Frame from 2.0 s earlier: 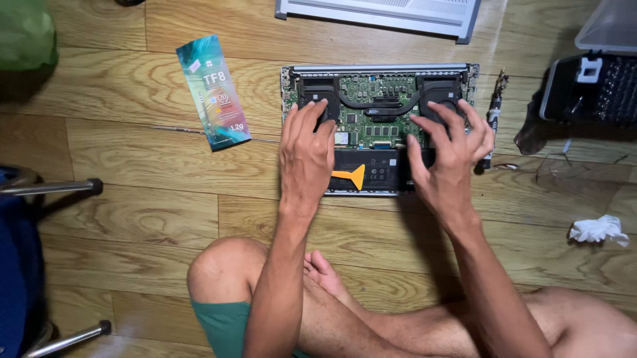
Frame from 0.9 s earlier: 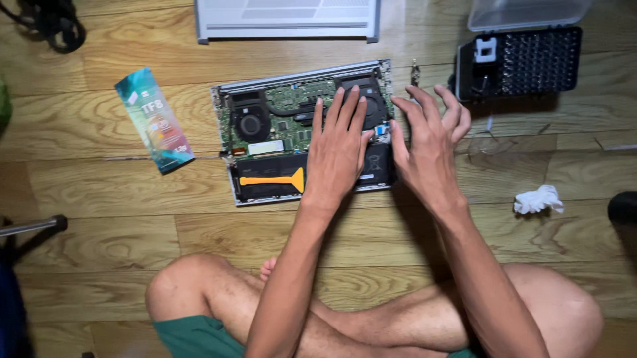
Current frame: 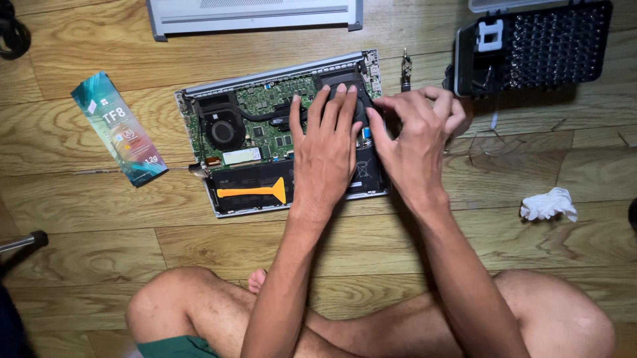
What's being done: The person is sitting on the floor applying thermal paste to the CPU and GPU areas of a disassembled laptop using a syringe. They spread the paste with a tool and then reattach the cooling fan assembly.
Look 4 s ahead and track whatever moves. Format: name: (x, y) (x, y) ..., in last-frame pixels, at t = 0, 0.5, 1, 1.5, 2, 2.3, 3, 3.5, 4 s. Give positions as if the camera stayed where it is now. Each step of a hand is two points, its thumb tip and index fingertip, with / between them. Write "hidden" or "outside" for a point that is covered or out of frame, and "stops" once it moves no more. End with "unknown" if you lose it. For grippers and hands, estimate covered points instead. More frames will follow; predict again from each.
black and silver precision screwdriver: (406, 86) (406, 86) (406, 86) (406, 86) (406, 86) (406, 86) (404, 105) (319, 145) (296, 158)
left hand: (361, 123)/(354, 90) (358, 125)/(355, 93) (358, 123)/(355, 91) (363, 120)/(362, 92) (362, 117)/(363, 89) (362, 118)/(363, 90) (343, 161)/(344, 126) (245, 143)/(211, 108) (227, 133)/(226, 120)
right hand: (369, 111)/(376, 105) (366, 106)/(369, 99) (370, 101)/(367, 94) (369, 104)/(365, 99) (368, 107)/(367, 99) (365, 110)/(366, 100) (394, 115)/(414, 109) (316, 150)/(321, 133) (296, 161)/(299, 148)

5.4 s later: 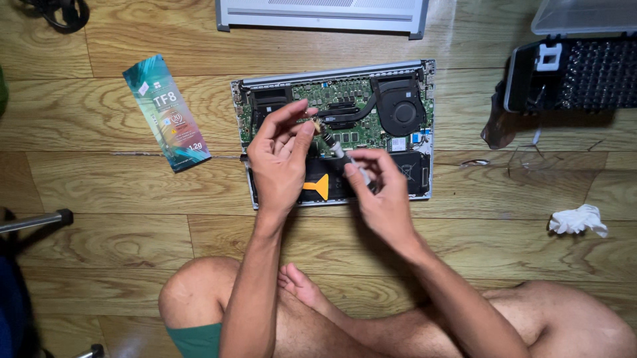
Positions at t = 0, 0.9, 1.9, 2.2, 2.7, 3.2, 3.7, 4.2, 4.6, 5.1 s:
black and silver precision screwdriver: (344, 157) (364, 139) (357, 141) (363, 143) (383, 140) (380, 143) (382, 143) (380, 142) (375, 142) (380, 145)
left hand: (310, 124)/(304, 103) (293, 147)/(288, 145) (289, 137)/(288, 134) (310, 132)/(315, 117) (327, 140)/(326, 123) (323, 147)/(333, 137) (310, 133)/(309, 124) (315, 134)/(316, 129) (308, 127)/(312, 126) (293, 125)/(297, 122)
right hand: (351, 165)/(351, 149) (371, 148)/(374, 135) (370, 150)/(373, 138) (374, 149)/(380, 140) (401, 138)/(409, 133) (394, 145)/(407, 138) (396, 145)/(408, 138) (395, 145)/(407, 139) (391, 144)/(402, 140) (397, 147)/(409, 142)

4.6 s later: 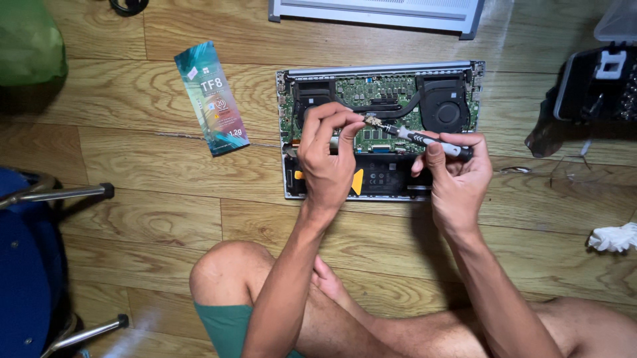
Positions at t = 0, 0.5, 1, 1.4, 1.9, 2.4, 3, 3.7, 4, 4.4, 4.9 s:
black and silver precision screwdriver: (418, 138) (424, 142) (430, 150) (431, 151) (434, 150) (439, 150) (443, 148) (455, 135) (410, 101) (399, 98) (392, 100)
left hand: (356, 117)/(359, 117) (339, 115)/(343, 113) (347, 123)/(346, 122) (348, 123)/(347, 124) (350, 125)/(351, 126) (352, 126)/(352, 127) (358, 127)/(360, 125) (359, 132)/(355, 113) (384, 156)/(369, 121) (386, 159)/(367, 117) (387, 157)/(365, 116)
right hand: (434, 141)/(444, 139) (442, 144)/(452, 141) (447, 158)/(460, 153) (447, 161)/(461, 153) (449, 158)/(464, 151) (452, 155)/(471, 151) (459, 153)/(476, 148) (470, 135)/(512, 122) (409, 100)/(429, 76) (399, 99)/(411, 75) (397, 98)/(403, 82)

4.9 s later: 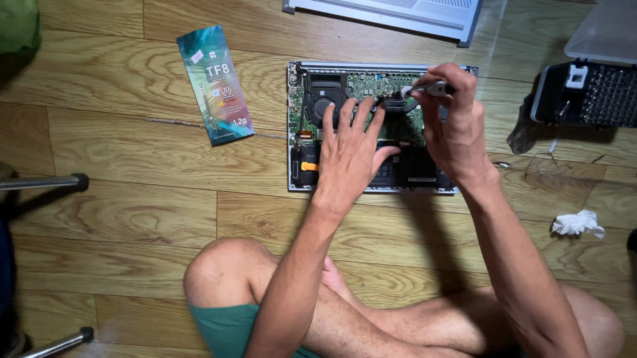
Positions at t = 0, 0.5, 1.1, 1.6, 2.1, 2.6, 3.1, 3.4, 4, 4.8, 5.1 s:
black and silver precision screwdriver: (420, 91) (404, 85) (393, 90) (393, 89) (392, 91) (388, 94) (388, 95) (392, 93) stops
right hand: (422, 91)/(436, 73) (411, 87)/(417, 78) (402, 91)/(394, 77) (398, 92)/(398, 80) (395, 99)/(394, 81) (396, 94)/(392, 88) (404, 90)/(401, 89) (398, 96)/(405, 91) (401, 92)/(404, 78) (396, 90)/(407, 90) (392, 91)/(405, 89)

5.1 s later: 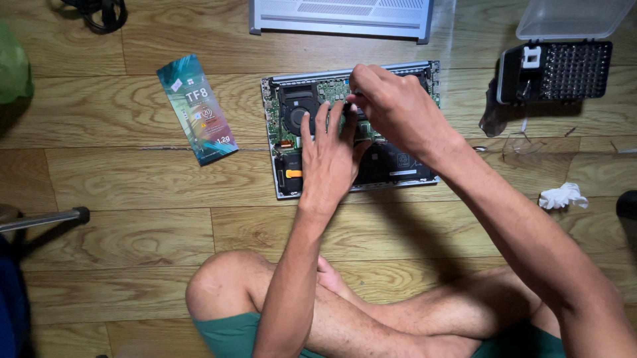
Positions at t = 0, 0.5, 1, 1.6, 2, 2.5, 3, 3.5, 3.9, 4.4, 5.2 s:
black and silver precision screwdriver: (356, 96) (409, 96) (443, 122) (437, 123) (429, 124) (437, 126) (441, 128) (444, 127) (450, 120) (423, 120) (410, 120)
left hand: (370, 141)/(353, 107) (369, 128)/(355, 122) (388, 123)/(384, 115) (378, 117)/(385, 114) (378, 121)/(380, 119) (364, 119)/(362, 118) (367, 122)/(362, 121) (374, 123)/(371, 118) (381, 128)/(372, 109) (385, 139)/(367, 114) (386, 139)/(366, 117)
right hand: (354, 94)/(363, 90) (396, 101)/(428, 82) (433, 118)/(472, 114) (434, 116)/(470, 115) (432, 116)/(461, 114) (440, 116)/(471, 121) (442, 121)/(477, 125) (441, 121)/(479, 121) (452, 121)/(488, 121) (416, 119)/(441, 112) (401, 123)/(416, 116)

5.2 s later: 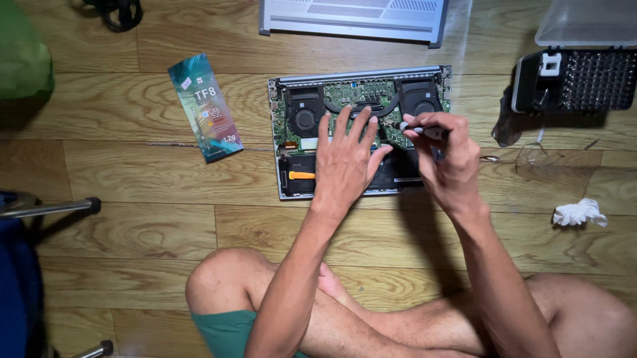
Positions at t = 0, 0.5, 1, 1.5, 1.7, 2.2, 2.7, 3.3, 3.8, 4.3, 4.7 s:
black and silver precision screwdriver: (418, 128) (391, 118) (387, 118) (386, 121) (385, 122) (390, 115) (382, 115) (389, 114) stops
right hand: (408, 130)/(424, 124) (392, 121)/(391, 113) (390, 121)/(388, 115) (390, 126)/(387, 121) (389, 123)/(391, 122) (384, 117)/(397, 114) (380, 125)/(380, 117) (388, 121)/(390, 119) (390, 118)/(395, 118) stops

